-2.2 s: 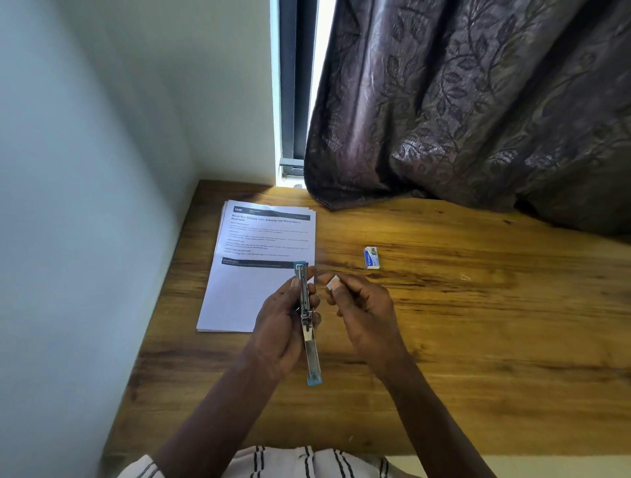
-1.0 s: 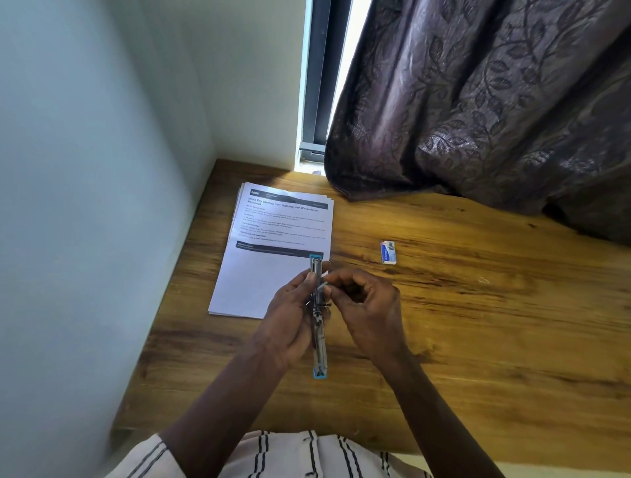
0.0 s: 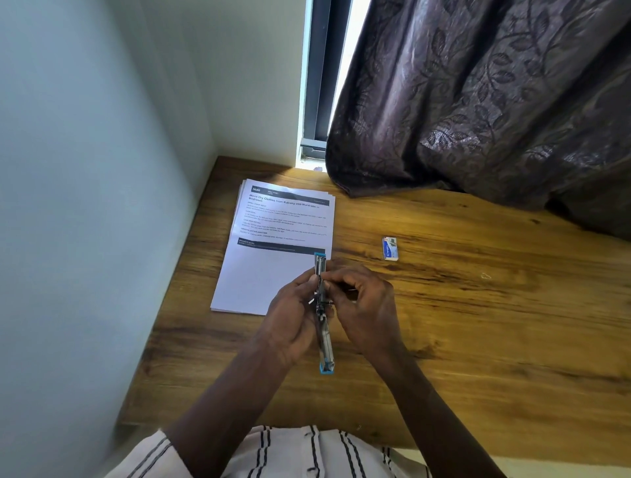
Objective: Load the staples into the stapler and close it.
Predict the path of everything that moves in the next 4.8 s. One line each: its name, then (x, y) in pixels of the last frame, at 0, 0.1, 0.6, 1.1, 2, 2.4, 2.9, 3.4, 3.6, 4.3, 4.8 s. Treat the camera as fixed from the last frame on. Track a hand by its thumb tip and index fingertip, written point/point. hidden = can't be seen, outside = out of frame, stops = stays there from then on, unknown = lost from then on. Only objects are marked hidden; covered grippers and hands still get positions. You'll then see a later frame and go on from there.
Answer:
metal stapler with blue tips: (322, 312) (323, 313) (323, 319) (315, 328) (308, 330) (316, 320) (318, 311) (339, 291) (352, 289) (354, 318) (357, 321)
left hand: (318, 281)/(337, 271) (317, 282)/(336, 271) (317, 294)/(337, 279) (331, 306)/(342, 299) (323, 304)/(343, 303) (327, 291)/(346, 289) (329, 286)/(345, 281) (322, 293)/(329, 288) (342, 309)/(343, 289) (364, 342)/(349, 315) (363, 342)/(354, 318)
right hand: (329, 283)/(324, 272) (328, 285)/(324, 274) (319, 302)/(327, 276) (337, 282)/(341, 275) (324, 289)/(326, 279) (333, 279)/(336, 268) (337, 275)/(341, 260) (372, 273)/(379, 260) (361, 286)/(368, 270) (360, 326)/(366, 301) (362, 330)/(365, 305)

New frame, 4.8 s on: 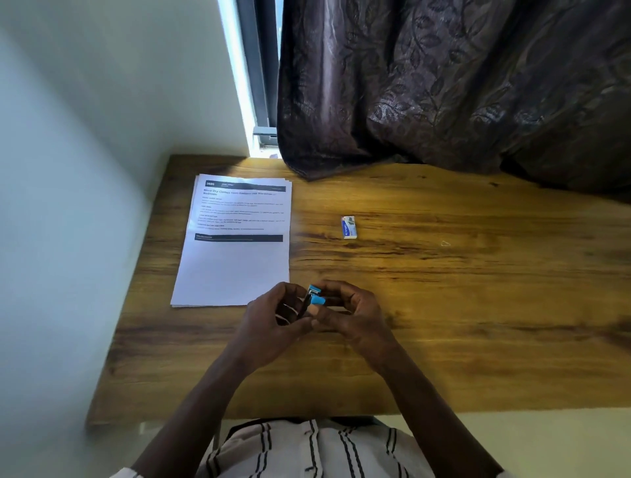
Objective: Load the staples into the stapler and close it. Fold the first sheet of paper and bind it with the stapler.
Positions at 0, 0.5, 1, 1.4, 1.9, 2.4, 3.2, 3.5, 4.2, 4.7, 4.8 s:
metal stapler with blue tips: (310, 301) (258, 332) (251, 335) stops
printed sheet with dark header bar: (236, 239) (236, 239) (236, 239) (236, 239) (243, 239) (248, 226) (351, 249) (368, 295) (362, 317) stops
left hand: (315, 319)/(307, 298) (275, 336)/(250, 322) (233, 280)/(204, 276) (215, 215)/(195, 214) (207, 214)/(190, 210) (191, 195)/(192, 195) (307, 243)/(294, 230) (332, 286)/(329, 277) (325, 277)/(331, 269) (328, 278)/(325, 272) (327, 278)/(324, 272)
right hand: (310, 308)/(315, 284) (300, 302)/(302, 274) (278, 283)/(283, 253) (277, 281)/(284, 254) (279, 281)/(286, 253) (280, 263)/(290, 241) (390, 276)/(390, 255) (417, 279)/(417, 278) (410, 285)/(412, 276) (412, 280)/(405, 272) (412, 278)/(403, 270)

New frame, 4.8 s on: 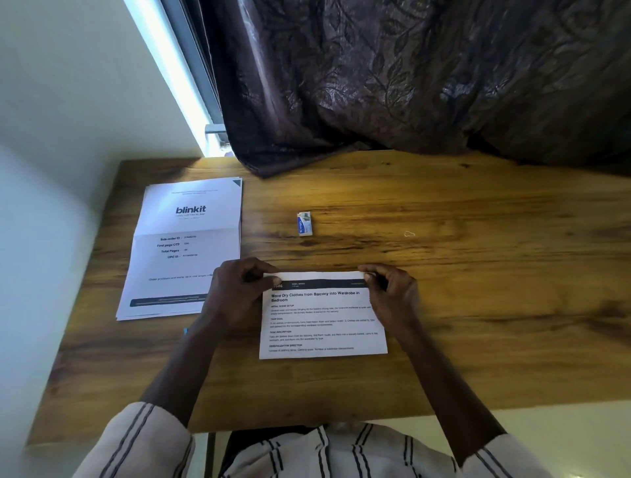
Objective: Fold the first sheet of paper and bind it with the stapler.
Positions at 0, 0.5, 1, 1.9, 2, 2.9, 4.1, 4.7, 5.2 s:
metal stapler with blue tips: (186, 332) (186, 332) (186, 332) (186, 332) (186, 332) (186, 332) hidden (199, 342) (220, 293)
left hand: (276, 280)/(273, 274) (274, 278)/(272, 268) (281, 290)/(287, 264) (341, 308)/(303, 270) (338, 306)/(304, 272) (323, 308)/(294, 276) (241, 333)/(204, 315) (215, 347)/(189, 315) (230, 306)/(235, 274)
right hand: (369, 274)/(359, 266) (371, 275)/(362, 262) (369, 275)/(362, 263) (334, 288)/(338, 265) (322, 294)/(333, 267) (350, 303)/(364, 271) (345, 297)/(359, 269) (282, 285)/(296, 267) (283, 286)/(295, 271)

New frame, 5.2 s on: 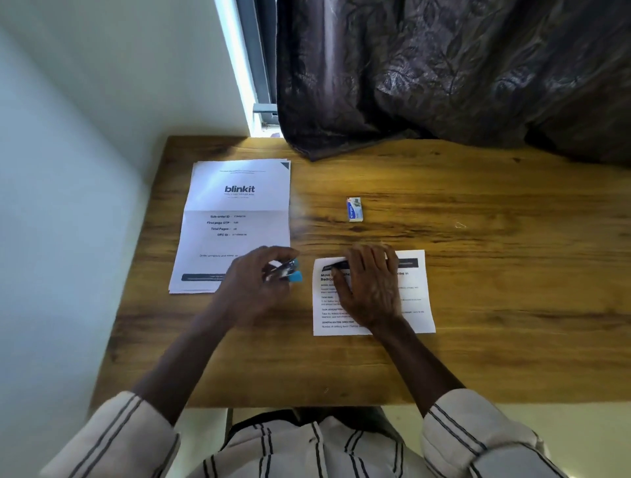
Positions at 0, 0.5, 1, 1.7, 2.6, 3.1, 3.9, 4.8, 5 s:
metal stapler with blue tips: (282, 272) (299, 257) (300, 257) (314, 255) (312, 249) (281, 246) (262, 301) (247, 299) (247, 299)
printed sheet with dark header bar: (373, 293) (371, 293) (370, 293) (373, 294) (370, 295) (373, 300) (368, 192) (397, 182) (392, 196)
small blue and white staple box: (355, 209) (355, 209) (355, 209) (355, 209) (355, 209) (355, 209) hidden (368, 225) (385, 254)
left hand: (291, 286)/(295, 255) (302, 269)/(310, 246) (305, 273)/(311, 251) (315, 264)/(321, 252) (308, 260)/(319, 247) (280, 256)/(283, 234) (274, 309)/(269, 280) (381, 239)/(367, 212) (397, 270)/(385, 238)
right hand: (337, 269)/(348, 256) (337, 268)/(344, 255) (336, 266)/(342, 245) (331, 271)/(343, 249) (328, 274)/(341, 252) (349, 270)/(348, 257) (351, 154)/(341, 146) (380, 151)/(369, 146) (374, 170)/(368, 165)

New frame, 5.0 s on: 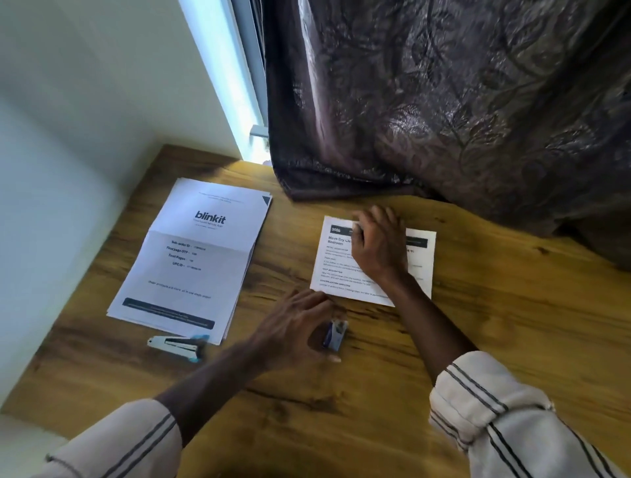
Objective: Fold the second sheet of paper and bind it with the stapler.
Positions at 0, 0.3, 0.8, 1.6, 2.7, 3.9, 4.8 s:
white sheet with blinkit logo: (193, 256) (193, 256) (193, 256) (183, 256) (271, 383) (280, 398) (249, 408)
left hand: (340, 360)/(342, 315) (329, 365)/(331, 305) (150, 254)/(135, 246) (142, 220)/(138, 213) (217, 370)/(195, 374) (250, 350)/(243, 343) (223, 357)/(233, 343)
right hand: (358, 229)/(356, 220) (354, 233)/(357, 218) (243, 259)/(259, 257) (217, 239)/(231, 217) (316, 404)/(324, 414) (332, 404)/(361, 370) (318, 416)/(319, 389)

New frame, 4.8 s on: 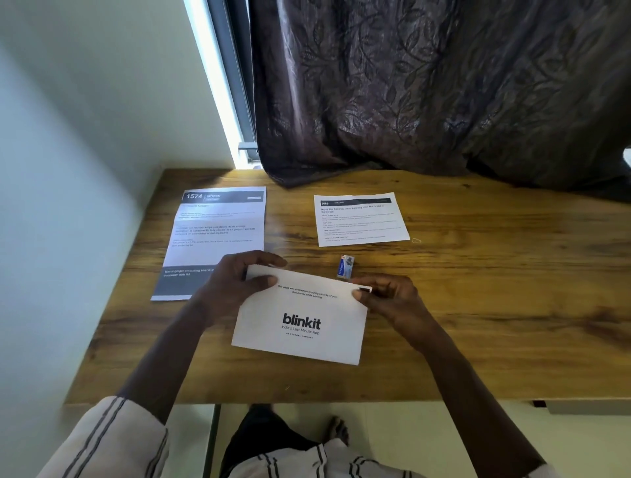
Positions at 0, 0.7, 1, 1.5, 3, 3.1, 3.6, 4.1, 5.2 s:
white sheet with blinkit logo: (302, 315) (316, 324) (316, 323) (316, 322) (323, 318) stops
left hand: (274, 278)/(279, 267) (276, 287)/(282, 275) (279, 286)/(286, 275) (279, 288)/(287, 276) (317, 313)/(295, 292) (318, 312)/(295, 292) (330, 313)/(307, 279) (347, 303)/(331, 275) (304, 312)/(304, 287)
right hand: (356, 294)/(351, 279) (365, 295)/(363, 282) (363, 296)/(362, 286) (359, 294)/(360, 284) (346, 306)/(355, 288) (338, 304)/(356, 289) (347, 307)/(361, 289) (347, 312)/(361, 289) (376, 308)/(394, 289)

